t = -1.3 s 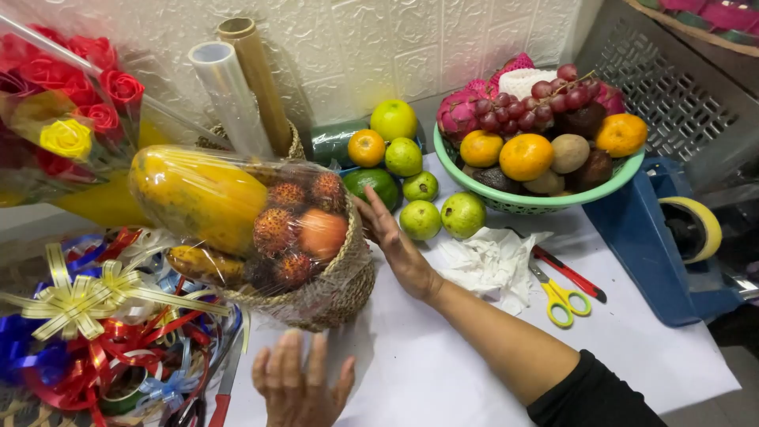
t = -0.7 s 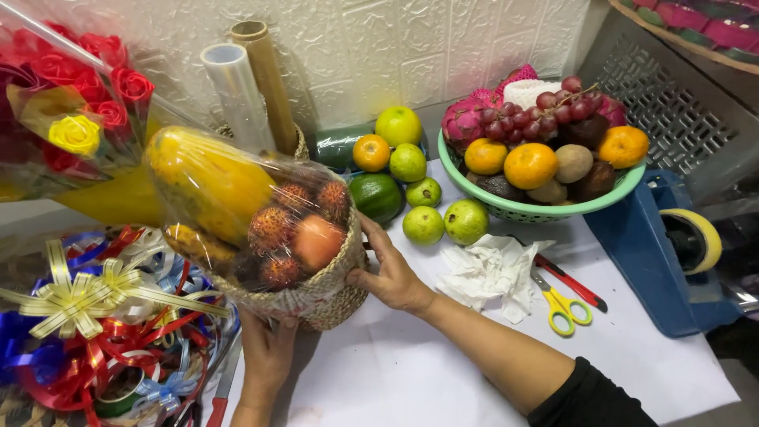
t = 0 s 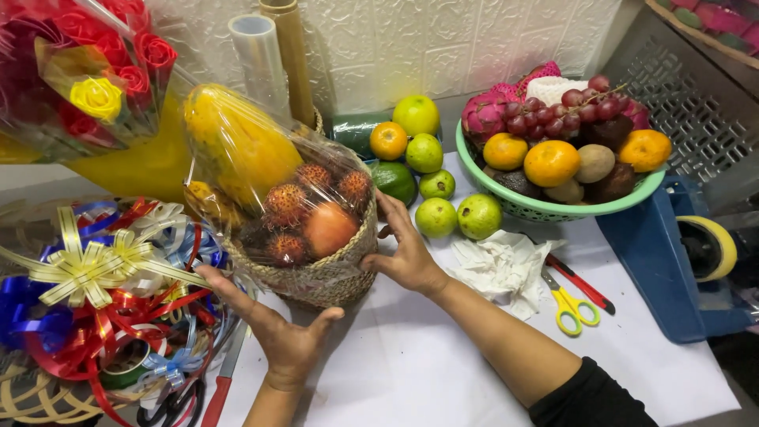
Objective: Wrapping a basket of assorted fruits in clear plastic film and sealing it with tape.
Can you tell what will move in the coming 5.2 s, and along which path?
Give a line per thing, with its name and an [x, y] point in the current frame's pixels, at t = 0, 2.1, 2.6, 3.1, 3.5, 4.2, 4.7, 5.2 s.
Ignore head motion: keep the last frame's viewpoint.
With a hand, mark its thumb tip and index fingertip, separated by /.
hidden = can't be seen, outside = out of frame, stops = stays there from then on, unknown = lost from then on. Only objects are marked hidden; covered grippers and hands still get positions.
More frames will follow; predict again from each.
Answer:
woven fruit basket wrapped in clear film: [291, 208] [276, 208] [271, 209] [270, 206] [272, 204] [277, 203] [285, 202] [284, 204]
piece of clear tape: hidden hidden hidden hidden [421, 269] [369, 251] stops
left hand: [339, 314]/[214, 280] [322, 290]/[208, 265] [321, 290]/[205, 267] [326, 297]/[204, 281] [345, 274]/[212, 269] [340, 275]/[223, 271] [338, 277]/[229, 273] [350, 270]/[234, 270]

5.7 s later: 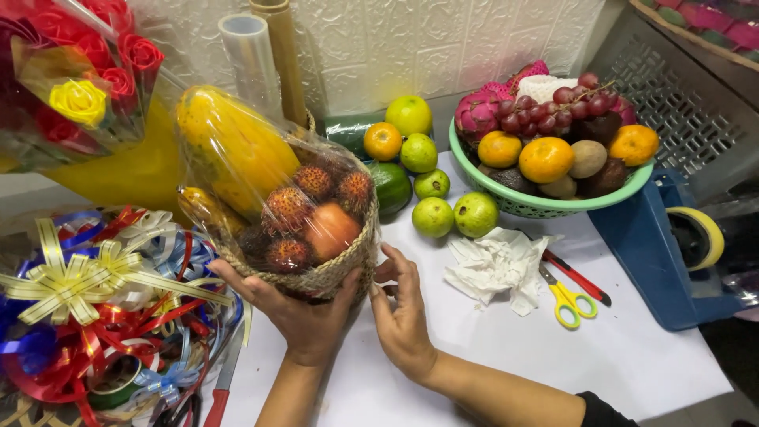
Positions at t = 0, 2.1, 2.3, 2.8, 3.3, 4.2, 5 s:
woven fruit basket wrapped in clear film: [285, 208] [286, 205] [286, 202] [283, 199] [277, 201] [274, 195] [275, 193]
left hand: [353, 272]/[250, 283] [365, 301]/[380, 280] [345, 274]/[373, 249] [356, 274]/[378, 236] [344, 256]/[397, 230] [365, 265]/[364, 258] [362, 270]/[361, 264]

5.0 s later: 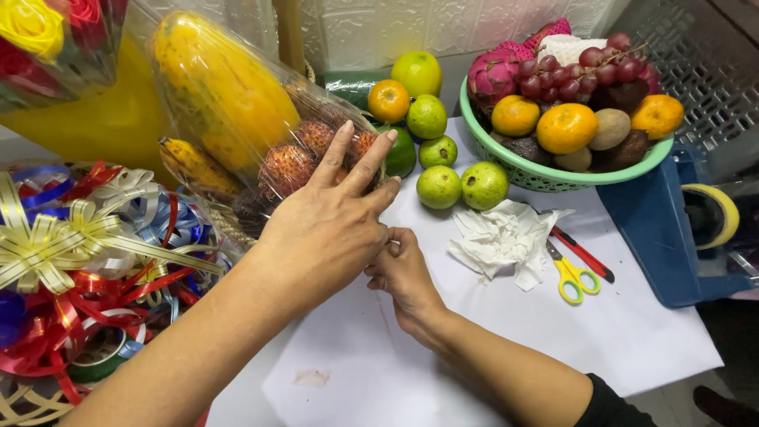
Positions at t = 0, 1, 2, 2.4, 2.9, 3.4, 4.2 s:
left hand: [374, 243]/[370, 236] [374, 240]/[374, 235] [390, 235]/[372, 220] [348, 280]/[387, 246] [337, 300]/[247, 285] [298, 265]/[244, 227] [356, 263]/[205, 225]
right hand: [370, 247]/[379, 240] [394, 226]/[387, 230] [368, 237]/[380, 229] [371, 238]/[389, 159] [353, 249]/[379, 149] [331, 266]/[376, 167] [339, 254]/[380, 155]

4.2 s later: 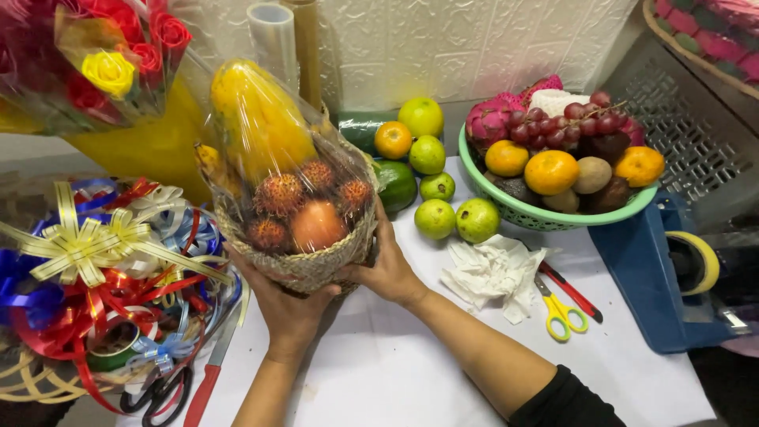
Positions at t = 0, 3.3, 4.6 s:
right hand: [334, 275]/[377, 188] [731, 346]/[723, 351] [359, 287]/[342, 291]

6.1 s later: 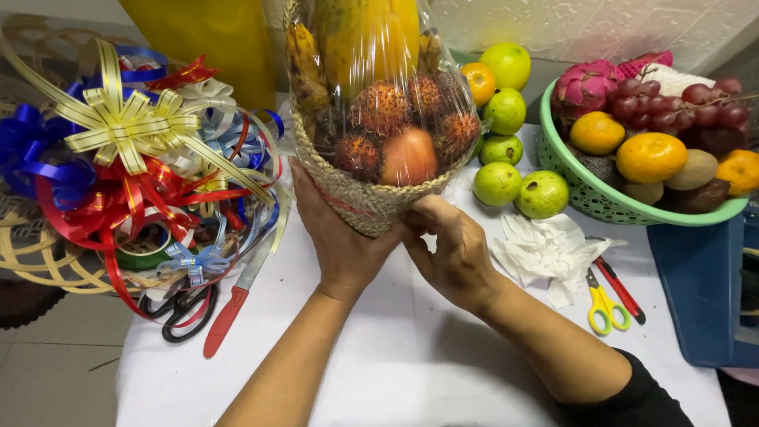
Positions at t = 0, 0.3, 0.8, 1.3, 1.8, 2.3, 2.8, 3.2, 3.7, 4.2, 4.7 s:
woven fruit basket wrapped in clear film: [377, 107] [376, 109] [376, 107] [379, 107] [376, 107] [373, 105] [374, 107] [377, 103] [376, 98] [374, 100] [395, 96]
left hand: [398, 216]/[294, 168] [396, 215]/[294, 169] [400, 211]/[293, 167] [400, 221]/[295, 168] [395, 209]/[298, 166] [397, 208]/[294, 163] [402, 210]/[296, 155] [384, 211]/[300, 146] [367, 208]/[307, 155] [268, 167]/[245, 138] [449, 185]/[482, 161]
right hand: [402, 225]/[417, 204] [398, 219]/[422, 208] [400, 209]/[457, 184] [397, 203]/[491, 117] [407, 208]/[480, 126] [408, 213]/[439, 139] [408, 212]/[444, 138] [408, 212]/[454, 146] [405, 209]/[450, 148] [406, 211]/[452, 147] [679, 274]/[681, 254]

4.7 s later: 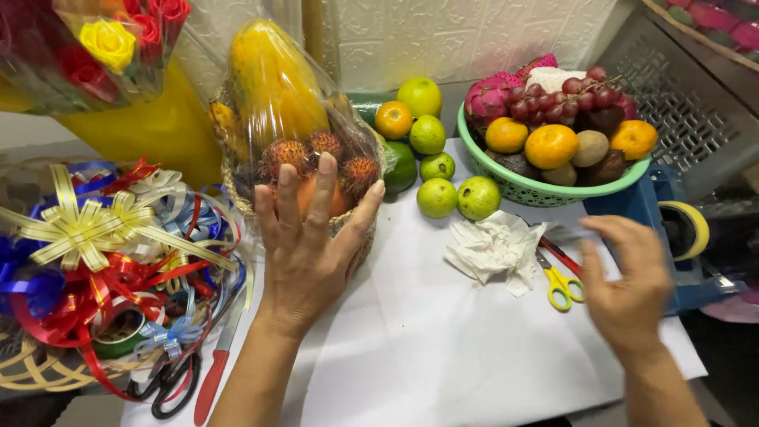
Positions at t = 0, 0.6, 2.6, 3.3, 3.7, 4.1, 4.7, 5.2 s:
piece of clear tape: hidden hidden hidden [406, 195] [390, 195] [394, 202] hidden hidden
left hand: [364, 213]/[384, 187] [351, 213]/[393, 192] [352, 235]/[388, 202] [344, 244]/[389, 215] [346, 249]/[376, 227] [342, 251]/[376, 231] [374, 274]/[310, 259] [337, 244]/[228, 207]
right hand: [589, 240]/[585, 223] [718, 265]/[701, 280] unknown

